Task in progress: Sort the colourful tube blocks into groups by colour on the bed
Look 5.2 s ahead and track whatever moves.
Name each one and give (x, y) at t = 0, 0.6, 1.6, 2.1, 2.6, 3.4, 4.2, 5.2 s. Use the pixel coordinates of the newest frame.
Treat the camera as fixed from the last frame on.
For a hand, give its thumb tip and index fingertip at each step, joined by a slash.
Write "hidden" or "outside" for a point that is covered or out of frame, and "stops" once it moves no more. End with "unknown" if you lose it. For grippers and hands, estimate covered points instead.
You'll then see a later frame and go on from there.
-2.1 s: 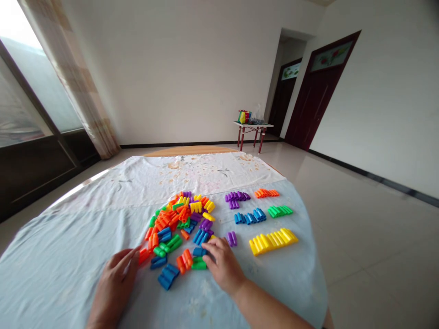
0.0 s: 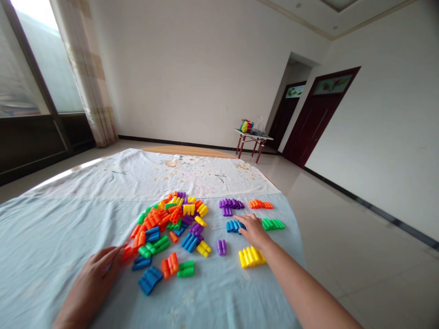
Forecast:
green two-tube block: (186, 269) (186, 269) (251, 221) (276, 221) (277, 223) (279, 226) stops
right hand: (241, 230)/(233, 217) (197, 276)/(190, 259) (253, 226)/(252, 218) (276, 223)/(275, 218) (276, 218)/(272, 215) (213, 267)/(203, 261) (212, 269)/(204, 264) (206, 242)/(192, 234)

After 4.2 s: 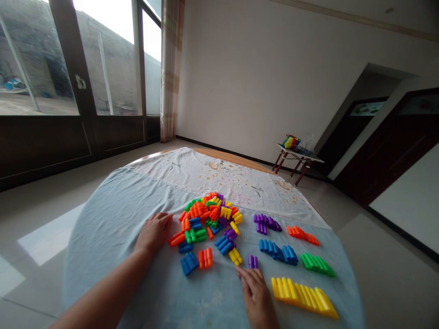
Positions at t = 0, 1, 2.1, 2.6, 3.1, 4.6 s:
purple tube block: (231, 234) (230, 233) (262, 219) (274, 229) (276, 231) (271, 230)
right hand: (243, 278)/(235, 268) (240, 248)/(228, 235) (264, 219)/(260, 216) (275, 227)/(272, 226) (275, 233)/(275, 236) (214, 240)/(209, 228)

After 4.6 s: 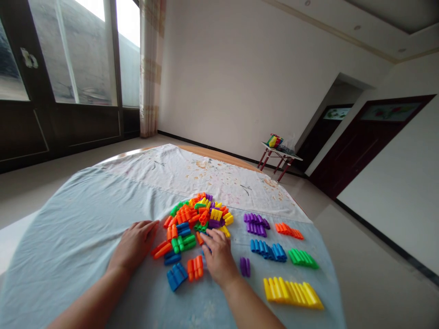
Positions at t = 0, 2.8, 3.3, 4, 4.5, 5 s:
small green tube block: (202, 228) (323, 257) (318, 258) (326, 263) stops
right hand: (206, 247)/(199, 233) (328, 266)/(312, 245) (325, 267)/(306, 247) (280, 246)/(268, 231) (221, 278)/(211, 263) (222, 277)/(211, 262)

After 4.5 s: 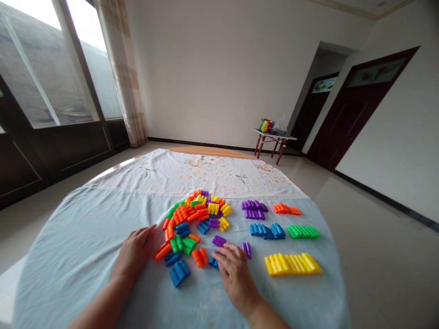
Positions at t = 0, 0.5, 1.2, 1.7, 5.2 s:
orange three-tube block: (200, 258) (200, 258) (215, 263) hidden hidden
wide blue tube block: (179, 272) (179, 272) (188, 287) stops
long green tube block: (176, 244) (176, 244) (204, 272) (204, 287) (204, 287)
left hand: (155, 233)/(158, 228) (165, 236)/(168, 228) (197, 240)/(199, 229) (171, 228)/(173, 219) unknown
right hand: (222, 266)/(211, 255) (224, 265)/(211, 254) (228, 260)/(217, 247) (203, 257)/(193, 240) (295, 207)/(284, 199)

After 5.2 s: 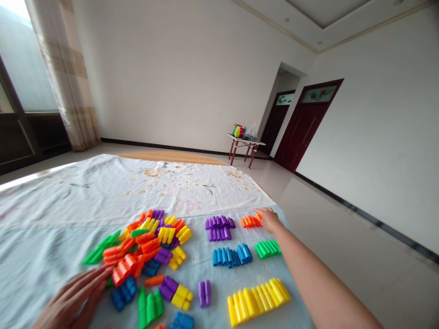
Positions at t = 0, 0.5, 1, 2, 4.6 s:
orange tube block: (259, 218) (261, 219) (265, 225) (265, 225) hidden
right hand: (265, 220)/(254, 211) (267, 222)/(255, 213) (223, 266)/(207, 255) outside (260, 220)/(257, 218)

